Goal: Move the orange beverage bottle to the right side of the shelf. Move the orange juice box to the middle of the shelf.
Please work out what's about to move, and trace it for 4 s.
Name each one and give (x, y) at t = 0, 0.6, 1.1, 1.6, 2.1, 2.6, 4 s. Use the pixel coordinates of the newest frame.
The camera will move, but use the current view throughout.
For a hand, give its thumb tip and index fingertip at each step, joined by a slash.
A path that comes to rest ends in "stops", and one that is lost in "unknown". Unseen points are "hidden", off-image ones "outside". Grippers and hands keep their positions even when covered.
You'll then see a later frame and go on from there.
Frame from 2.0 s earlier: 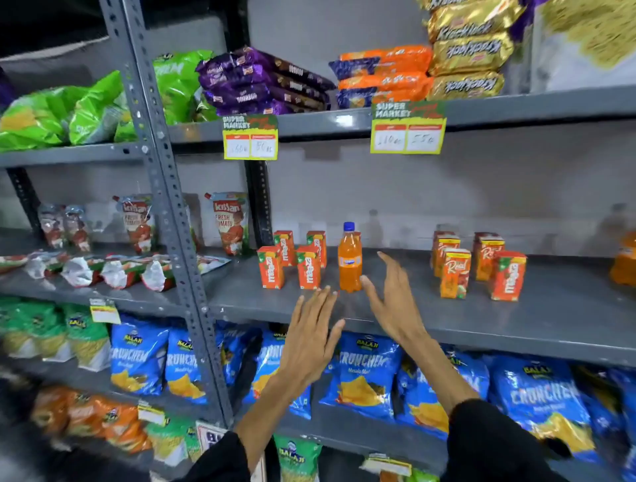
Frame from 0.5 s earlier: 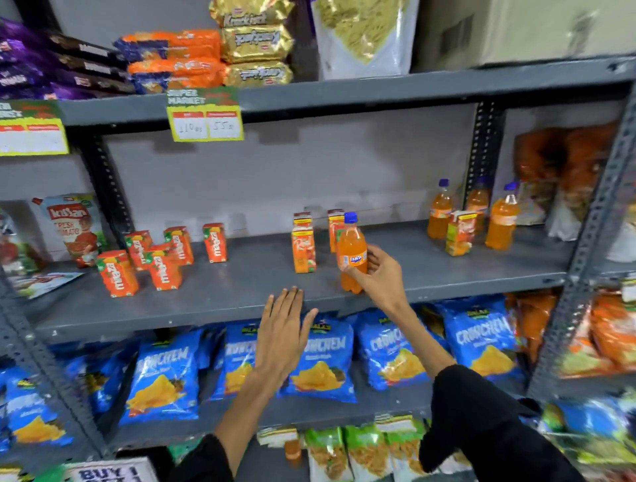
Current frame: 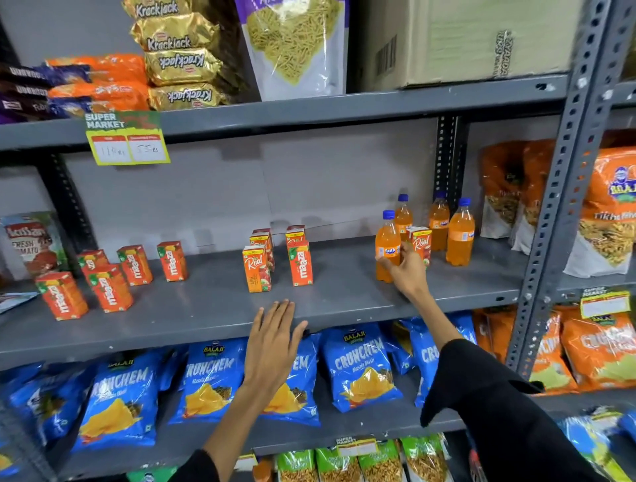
orange Maaza juice box: (300, 263) (300, 263) (300, 263) (300, 259) (251, 276) (159, 278) (153, 282)
left hand: (301, 324)/(287, 309) (300, 325)/(288, 307) (263, 329)/(251, 314) (241, 331)/(227, 315) (193, 339)/(186, 323) (121, 346)/(119, 327) (316, 317)/(299, 302)
right hand: (378, 258)/(388, 248) (383, 265)/(399, 250) (298, 274)/(323, 256) (289, 275)/(317, 262) (232, 292)/(257, 278) (141, 297)/(169, 285) (374, 262)/(399, 251)

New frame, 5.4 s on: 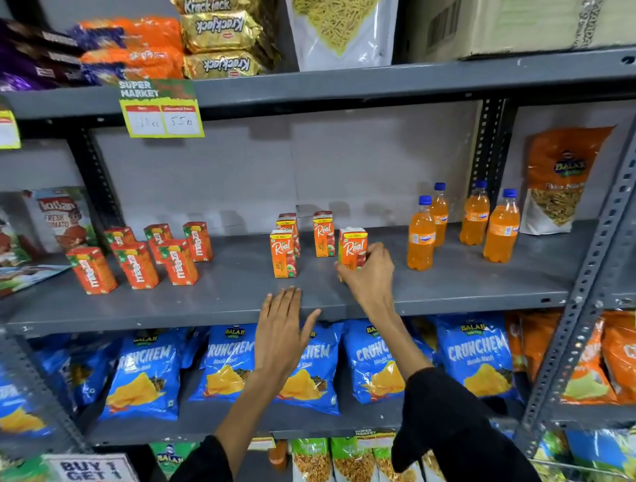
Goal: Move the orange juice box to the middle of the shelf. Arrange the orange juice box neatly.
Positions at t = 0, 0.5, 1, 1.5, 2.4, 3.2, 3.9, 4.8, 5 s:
orange Real juice box: (353, 252) (326, 251) stops
left hand: (316, 311)/(293, 294) (317, 313)/(293, 293) (270, 312)/(254, 293) (127, 285)/(116, 277) (148, 280)/(131, 277) (151, 289)/(126, 284) (289, 270)/(267, 265) (298, 269)/(276, 271) (298, 268)/(276, 272)
right hand: (338, 265)/(363, 256) (311, 266)/(342, 250) (280, 275)/(291, 267) (171, 278)/(200, 263) (168, 281)/(195, 263) (184, 283)/(213, 268) (310, 272)/(346, 258) (309, 274)/(337, 259) (307, 273)/(336, 259)

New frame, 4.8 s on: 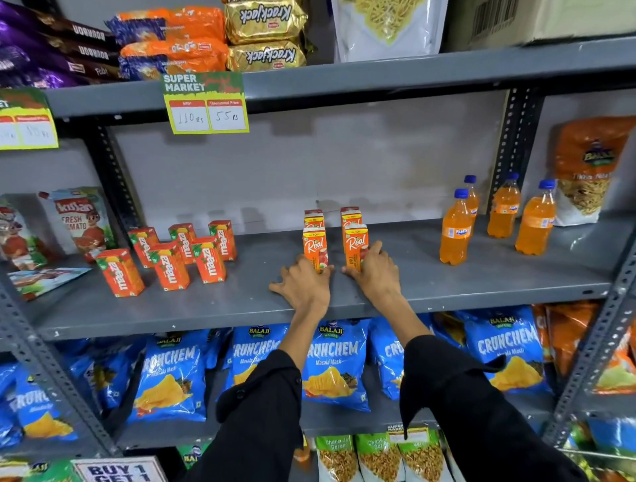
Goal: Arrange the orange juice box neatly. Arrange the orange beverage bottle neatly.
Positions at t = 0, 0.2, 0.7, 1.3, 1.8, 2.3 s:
orange soda bottle with blue cap: (456, 230) (456, 230) (456, 230) (451, 224) (482, 221) (483, 220)
left hand: (331, 266)/(307, 269) (331, 265)/(308, 269) (402, 252)/(385, 244) (469, 252)/(440, 237) (503, 247)/(474, 232) (507, 246)/(473, 230)
right hand: (342, 271)/(369, 255) (340, 271)/(368, 255) (449, 235)/(465, 232) (516, 237)/(546, 227) (521, 237)/(539, 226) (521, 240)/(540, 228)

